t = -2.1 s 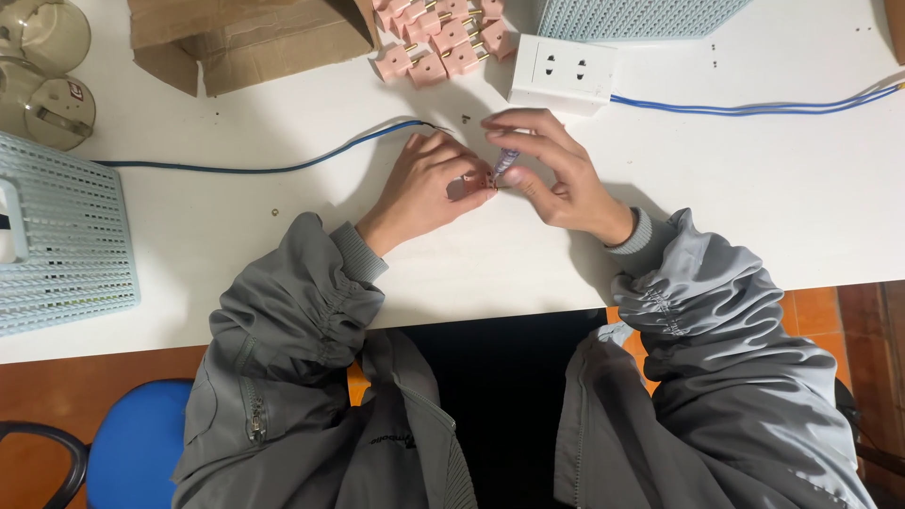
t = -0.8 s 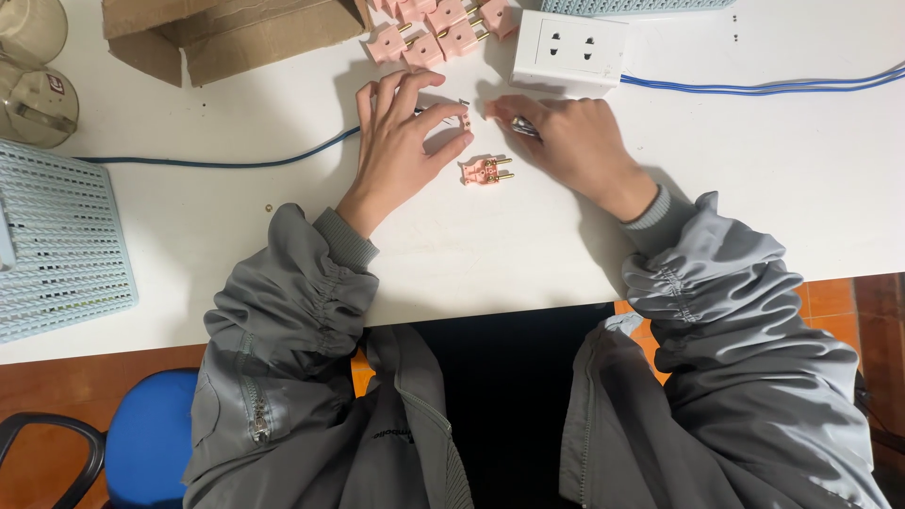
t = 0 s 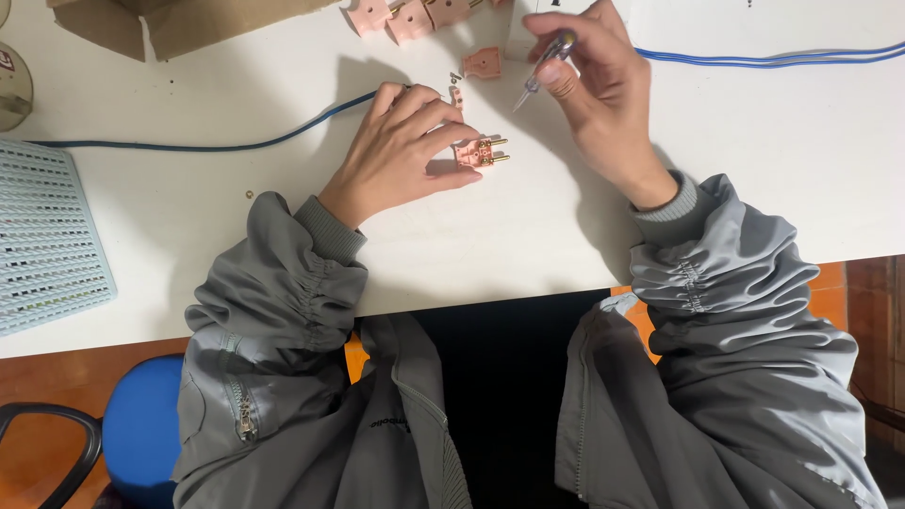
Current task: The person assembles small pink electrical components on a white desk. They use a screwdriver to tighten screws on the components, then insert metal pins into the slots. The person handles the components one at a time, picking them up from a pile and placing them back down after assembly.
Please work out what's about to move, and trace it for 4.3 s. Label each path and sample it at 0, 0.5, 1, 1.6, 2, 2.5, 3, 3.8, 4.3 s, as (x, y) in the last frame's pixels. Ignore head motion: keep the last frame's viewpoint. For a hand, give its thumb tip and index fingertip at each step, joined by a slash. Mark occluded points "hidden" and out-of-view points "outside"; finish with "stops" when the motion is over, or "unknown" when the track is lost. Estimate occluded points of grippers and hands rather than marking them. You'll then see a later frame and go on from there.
clear-handled screwdriver: (546, 66) (512, 107) (501, 124) (502, 115) (554, 48) (545, 67) (519, 75) (507, 88) (507, 88)
left hand: (480, 169)/(470, 137) (480, 161)/(469, 154) (480, 160)/(472, 156) (480, 158)/(474, 157) (424, 95)/(403, 77) (397, 74)/(379, 89) (407, 83)/(400, 101) (449, 124)/(439, 135) (476, 157)/(443, 140)
right hand: (540, 67)/(528, 28) (523, 108)/(507, 74) (513, 122)/(497, 108) (500, 128)/(491, 84) (549, 49)/(582, 42) (563, 82)/(557, 80) (538, 86)/(529, 82) (485, 128)/(487, 117) (495, 145)/(501, 126)

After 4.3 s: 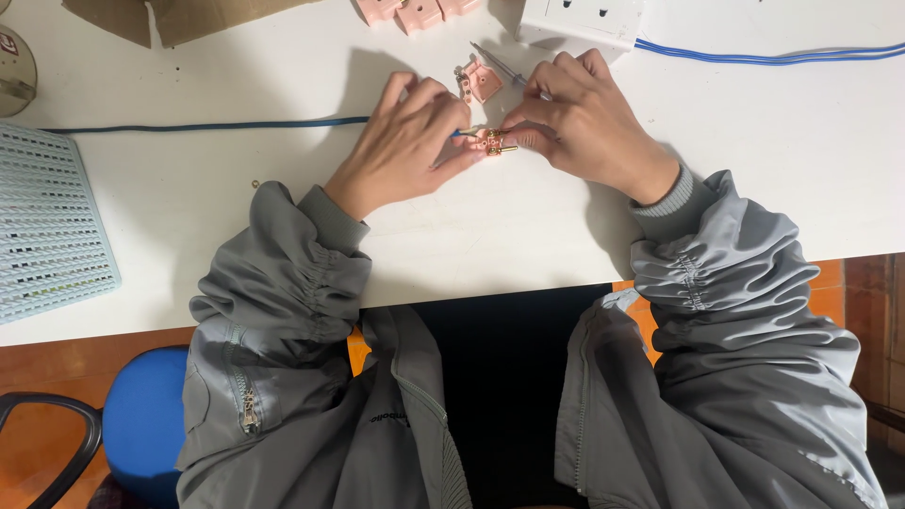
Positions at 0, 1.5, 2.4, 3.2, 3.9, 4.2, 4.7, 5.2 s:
brass plug pin: (501, 133) (506, 102) (507, 105) (500, 113) (496, 135) stops
left hand: (483, 151)/(451, 134) (473, 130)/(450, 125) (454, 107)/(439, 128) (461, 116)/(442, 134) (475, 160)/(473, 134) (477, 156)/(477, 133) stops
right hand: (502, 140)/(508, 121) (498, 112)/(500, 99) (504, 111)/(503, 99) (495, 119)/(493, 107) (492, 137)/(496, 132) (495, 137)/(496, 132) (498, 143)/(500, 141) (501, 137)/(504, 136)

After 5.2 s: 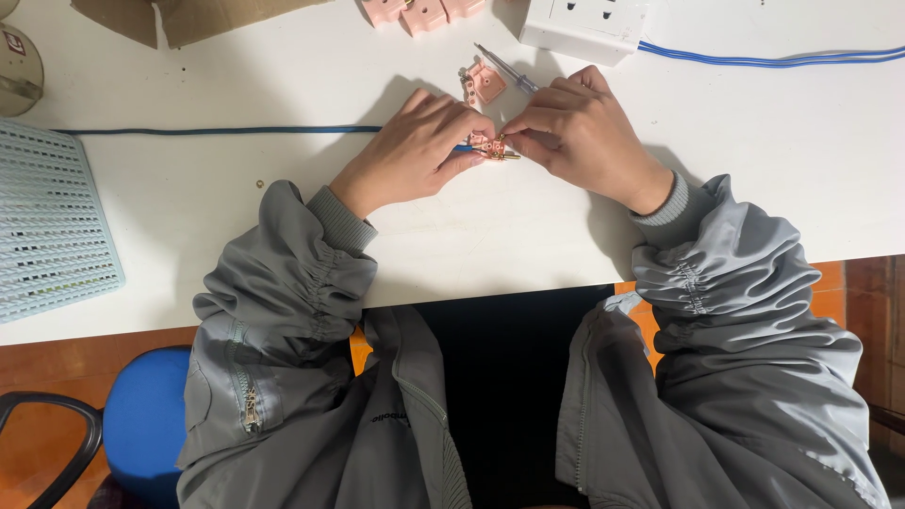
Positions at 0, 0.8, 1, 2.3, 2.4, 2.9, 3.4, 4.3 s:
clear-handled screwdriver: (523, 81) (523, 81) (523, 81) (542, 85) (537, 89) (529, 95) (509, 104) (510, 113)
right hand: (506, 137)/(508, 136) (502, 139)/(503, 136) (505, 136)/(504, 135) (553, 89)/(540, 48) (549, 97)/(531, 54) (539, 98)/(523, 60) (519, 100)/(507, 73) (517, 109)/(499, 71)

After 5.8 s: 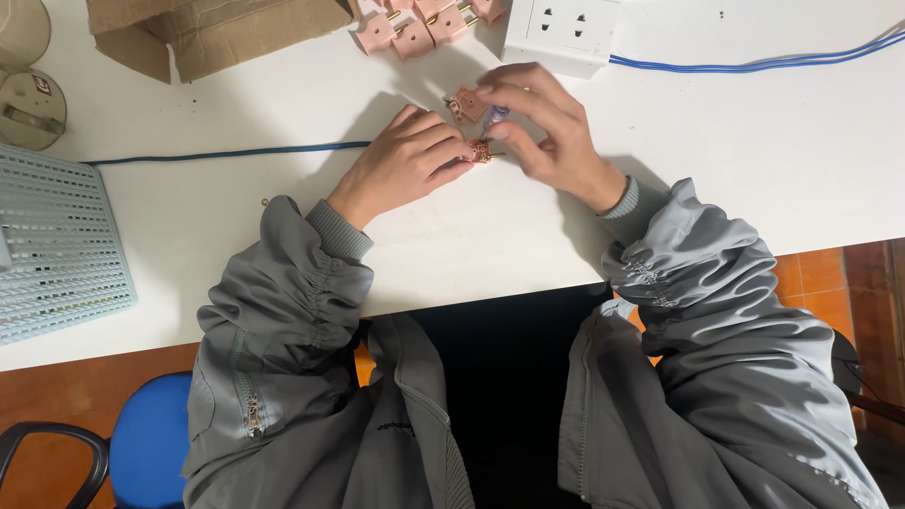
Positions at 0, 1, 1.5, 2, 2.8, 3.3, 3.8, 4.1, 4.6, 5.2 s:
clear-handled screwdriver: (493, 122) (491, 116) (493, 117) (500, 110) (525, 81) stops
brass plug pin: (495, 156) (496, 155) (494, 154) (494, 154) (496, 153) (493, 155) (493, 149) (491, 139) (486, 141) (487, 133)
left hand: (472, 160)/(467, 154) (473, 159)/(467, 155) (472, 158)/(473, 151) (473, 158)/(477, 150) (471, 158)/(467, 148) (469, 155)/(470, 148) (467, 151)/(465, 141) (476, 149)/(465, 134) (469, 145)/(466, 153) (473, 158)/(469, 152)
right hand: (492, 124)/(484, 94) (497, 117)/(483, 91) (490, 117)/(488, 98) (488, 114)/(501, 89) (537, 85)/(542, 84) (494, 157)/(498, 143) (494, 154)/(493, 145) (493, 146)/(493, 132) (482, 145)/(486, 137) (491, 144)/(492, 133)

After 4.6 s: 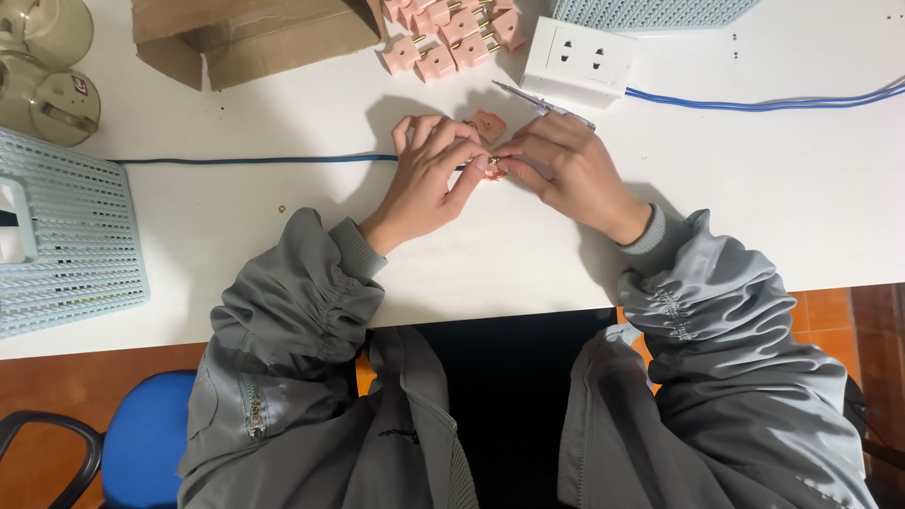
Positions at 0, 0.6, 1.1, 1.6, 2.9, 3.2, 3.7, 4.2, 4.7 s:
right hand: (497, 162)/(501, 155) (505, 161)/(507, 150) (504, 171)/(506, 162) (501, 173)/(506, 167) (498, 168)/(495, 160) (501, 168)/(503, 165) (518, 155)/(514, 144) (553, 106)/(559, 95) (558, 122)/(546, 84)

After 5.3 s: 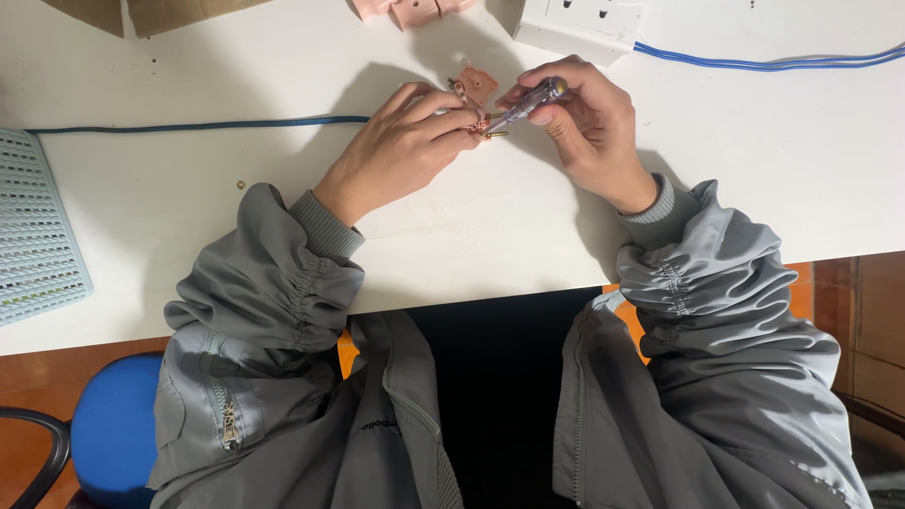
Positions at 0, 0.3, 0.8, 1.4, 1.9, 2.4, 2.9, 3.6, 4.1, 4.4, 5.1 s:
clear-handled screwdriver: (526, 106) (514, 113) (502, 117) (505, 130) (505, 121) (507, 134) (501, 120) (505, 133) (511, 132) (510, 128) (512, 120)
right hand: (535, 113)/(527, 82) (506, 127)/(521, 87) (516, 119)/(504, 91) (523, 124)/(497, 90) (499, 131)/(493, 99) (503, 136)/(486, 105) (505, 125)/(489, 94) (501, 131)/(486, 102) (508, 133)/(486, 99) (502, 130)/(489, 94) (503, 131)/(501, 102)

